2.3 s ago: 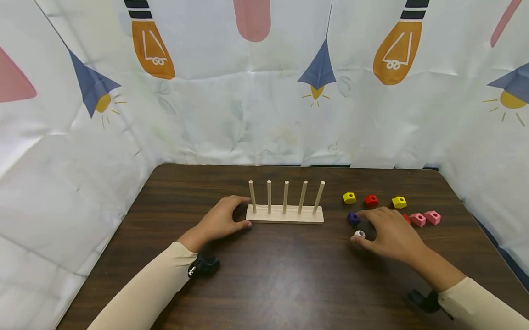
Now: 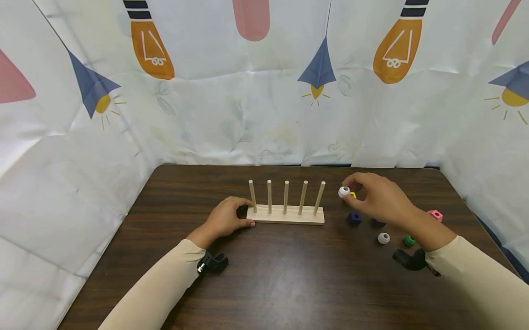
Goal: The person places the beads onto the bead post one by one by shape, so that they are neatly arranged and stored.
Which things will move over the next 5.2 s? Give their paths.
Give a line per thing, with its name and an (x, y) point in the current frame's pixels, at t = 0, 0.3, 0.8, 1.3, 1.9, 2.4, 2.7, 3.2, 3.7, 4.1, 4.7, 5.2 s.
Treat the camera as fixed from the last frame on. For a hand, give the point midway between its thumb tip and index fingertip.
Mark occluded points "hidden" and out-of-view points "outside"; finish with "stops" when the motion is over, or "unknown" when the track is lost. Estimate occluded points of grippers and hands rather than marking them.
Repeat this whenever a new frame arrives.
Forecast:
white round bead: (344, 192) (341, 185) (332, 177) (320, 178) (306, 178) (296, 177) (292, 177) (281, 176) (270, 177) (263, 177) (254, 177) (251, 177)
right hand: (339, 194) (334, 187) (325, 179) (313, 179) (299, 179) (289, 178) (283, 179) (272, 179) (261, 178) (253, 178) (245, 178) (241, 179)

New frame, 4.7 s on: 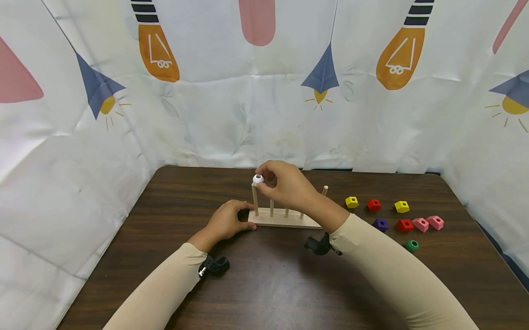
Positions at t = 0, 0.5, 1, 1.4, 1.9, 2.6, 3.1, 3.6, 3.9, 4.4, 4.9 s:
white round bead: (258, 180) (254, 180) (252, 184) (253, 186) (254, 191) (255, 193) (256, 200) (256, 208) stops
right hand: (248, 181) (245, 181) (243, 186) (243, 187) (244, 192) (248, 192) (248, 202) (249, 208) stops

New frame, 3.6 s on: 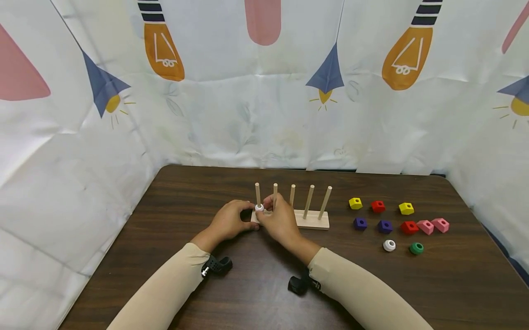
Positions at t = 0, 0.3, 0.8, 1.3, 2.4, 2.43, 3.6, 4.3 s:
right hand: (252, 208) (253, 209) (253, 209) (254, 209) (297, 224) (299, 224) (371, 240) (377, 252)

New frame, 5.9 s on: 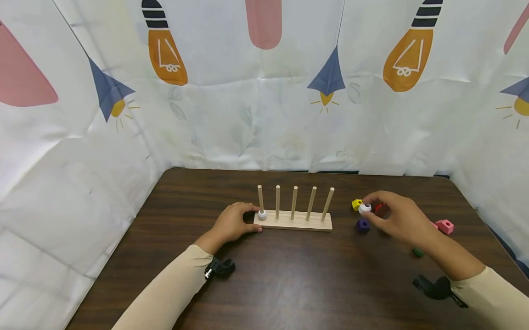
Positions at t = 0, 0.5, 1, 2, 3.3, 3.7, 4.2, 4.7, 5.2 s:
white round bead: (365, 209) (356, 197) (343, 188) (319, 184) (295, 183) (288, 182) (278, 182) (269, 182) (263, 182)
right hand: (358, 213) (350, 201) (336, 191) (311, 186) (284, 184) (277, 185) (267, 184) (258, 183) (251, 183)

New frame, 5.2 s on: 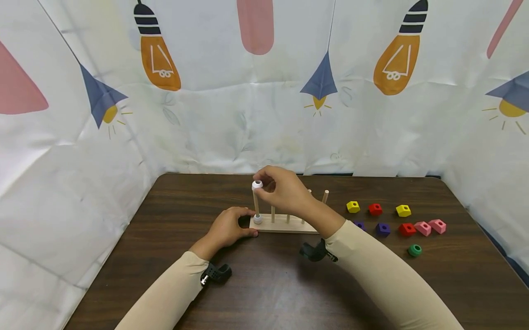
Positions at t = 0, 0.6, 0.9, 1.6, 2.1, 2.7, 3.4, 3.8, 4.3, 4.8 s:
white round bead: (257, 185) (254, 188) (254, 192) (255, 197) (257, 208) (257, 212) stops
right hand: (245, 186) (242, 189) (243, 192) (248, 192) (248, 204) (249, 211) (254, 210) (267, 221) (305, 235) (352, 233)

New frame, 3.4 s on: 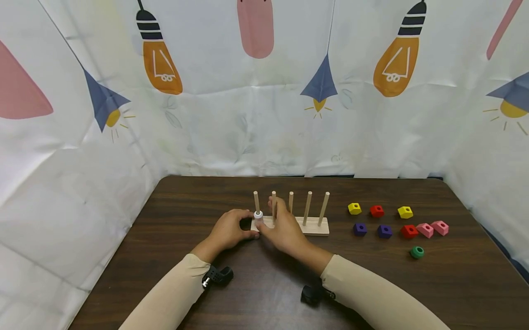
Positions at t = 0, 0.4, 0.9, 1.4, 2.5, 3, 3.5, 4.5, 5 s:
green round bead: (417, 252) (417, 252) (417, 252) (417, 252) (417, 252) (417, 251) (401, 245) (369, 209) (355, 197)
right hand: (255, 212) (269, 222) (306, 237) (354, 235) (404, 253) (407, 255) (394, 250) (362, 214) (347, 201)

